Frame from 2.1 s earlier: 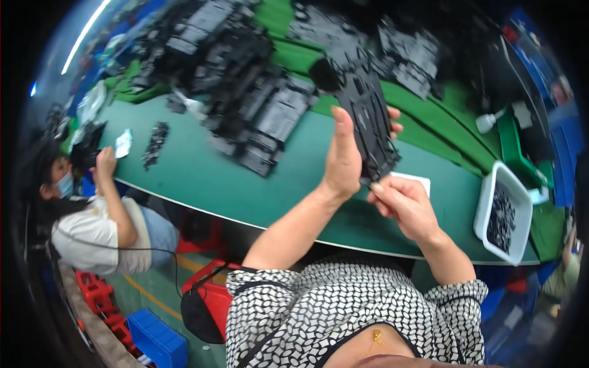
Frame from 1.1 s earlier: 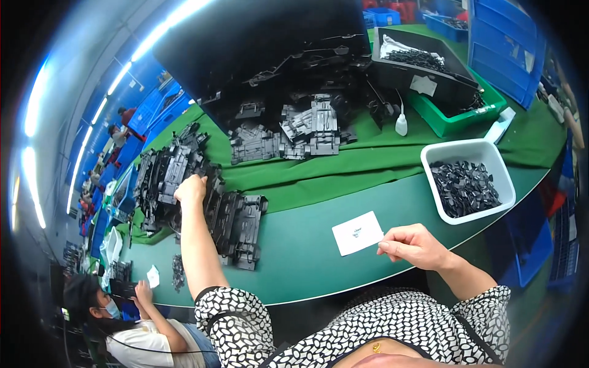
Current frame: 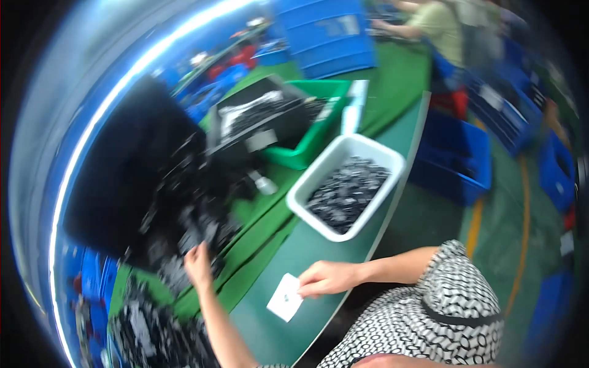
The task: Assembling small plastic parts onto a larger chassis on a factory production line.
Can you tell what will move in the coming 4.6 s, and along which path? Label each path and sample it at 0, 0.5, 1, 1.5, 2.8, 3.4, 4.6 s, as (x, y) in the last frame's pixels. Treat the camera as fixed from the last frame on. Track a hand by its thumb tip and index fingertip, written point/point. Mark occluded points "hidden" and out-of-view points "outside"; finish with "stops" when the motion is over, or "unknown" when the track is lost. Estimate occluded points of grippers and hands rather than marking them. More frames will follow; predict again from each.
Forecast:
black plastic chassis: (202, 235) (251, 243) (265, 305) (251, 344) (254, 334) stops
small black plastic tab: hidden hidden hidden (332, 200) (295, 276) (288, 290) (284, 290)
left hand: (202, 244)/(200, 247) (258, 287)/(242, 277) (265, 328)/(256, 303) (248, 356)/(245, 335) (246, 352)/(247, 327) (250, 351)/(252, 324) (250, 350)/(255, 322)
right hand: (300, 294)/(303, 298) (267, 269)/(257, 253) (272, 310)/(262, 306) (333, 200)/(332, 197) (297, 274)/(291, 271) (291, 285)/(285, 284) (289, 284)/(285, 283)

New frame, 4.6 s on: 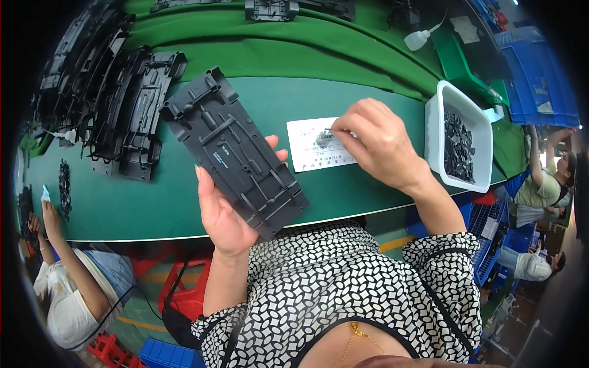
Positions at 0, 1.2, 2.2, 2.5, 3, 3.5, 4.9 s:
small black plastic tab: (329, 132) (325, 137) (337, 137) (347, 135) (345, 139) (328, 200) (316, 208)
left hand: (194, 169)/(245, 131) (195, 169)/(244, 131) (191, 171)/(243, 132) (187, 170)/(236, 132) (190, 167)/(244, 130) (195, 162)/(253, 125) (195, 179)/(264, 131)
right hand: (344, 133)/(344, 129) (340, 140)/(341, 135) (347, 138)/(349, 136) (355, 128)/(362, 133) (355, 133)/(358, 137) (345, 199)/(342, 198) (340, 215)/(335, 210)

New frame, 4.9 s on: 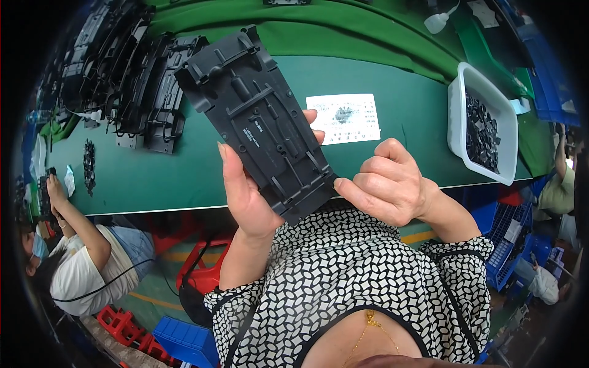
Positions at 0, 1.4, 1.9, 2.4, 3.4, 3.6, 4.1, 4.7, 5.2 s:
black plastic chassis: (260, 126) (245, 168) (232, 132) (242, 132) (246, 129) (246, 129) (246, 128) stops
small black plastic tab: (331, 182) (328, 168) hidden hidden hidden hidden hidden hidden hidden
small black plastic tab: hidden hidden hidden (450, 122) (385, 138) (374, 132) (372, 130) (358, 118) (347, 113)
left hand: (211, 147)/(279, 103) (214, 231)/(282, 128) (189, 150)/(231, 101) (202, 144)/(241, 101) (200, 149)/(241, 101) unknown
right hand: (356, 191)/(349, 184) (340, 180)/(337, 192) (464, 133)/(463, 128) (457, 130)/(454, 122) (398, 135)/(395, 134) (388, 129)/(382, 128) (382, 130)/(376, 122) (372, 119)/(368, 109) (361, 110)/(364, 107)

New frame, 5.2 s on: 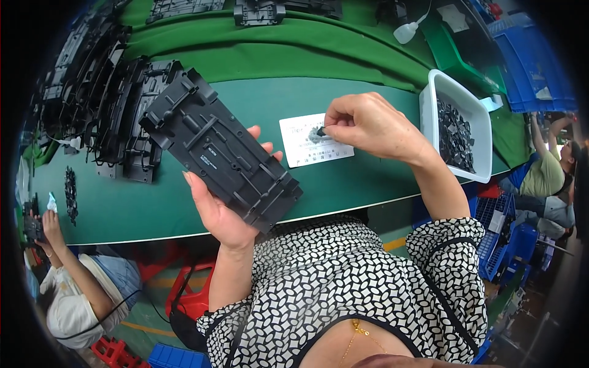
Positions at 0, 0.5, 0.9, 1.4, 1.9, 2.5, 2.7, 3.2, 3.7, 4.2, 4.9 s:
right hand: (334, 128)/(337, 125) (331, 129)/(336, 127) (335, 130)/(339, 126) (336, 142)/(339, 138) (337, 140)/(339, 136) (335, 134)/(340, 135) (328, 138)/(330, 134) (329, 135)/(334, 131) (330, 134)/(334, 130) (332, 140)/(333, 134) (334, 129)/(339, 136)

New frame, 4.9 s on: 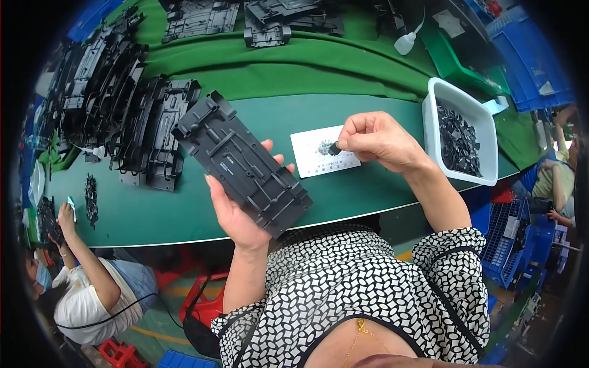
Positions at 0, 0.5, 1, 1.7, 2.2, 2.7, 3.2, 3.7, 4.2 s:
small black plastic tab: (334, 148) (325, 147) (326, 152) (335, 146) (316, 204) (285, 228) stops
right hand: (339, 142)/(344, 148) (345, 155)/(344, 150) (346, 163)/(337, 154) (341, 143)/(347, 146) (330, 201)/(325, 195) (319, 227)/(290, 224) stops

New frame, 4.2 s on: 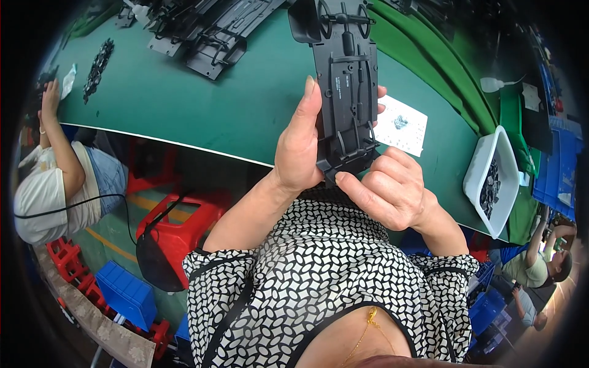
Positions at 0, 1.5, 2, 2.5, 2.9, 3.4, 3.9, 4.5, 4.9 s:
black plastic chassis: (342, 92) (325, 79) (339, 73) (344, 71) (367, 75) (354, 81) (357, 70) (351, 68) (353, 40)
small black plastic tab: (331, 178) hidden hidden hidden hidden hidden (376, 120) (368, 122) (376, 162)
left hand: (301, 76)/(367, 76) (279, 84)/(342, 73) (290, 70)/(344, 63) (290, 67)/(343, 57) (322, 57)/(376, 62) (323, 46)/(377, 60) (323, 38)/(387, 57) (316, 37)/(380, 57) (295, 39)/(362, 18)
right hand: (362, 193)/(348, 176) (350, 193)/(341, 176) (345, 181)/(349, 172) (355, 187)/(361, 180) (380, 179)/(392, 171) (399, 158)/(409, 148) (393, 134)/(398, 122) (386, 134)/(392, 124) (390, 170)/(401, 165)

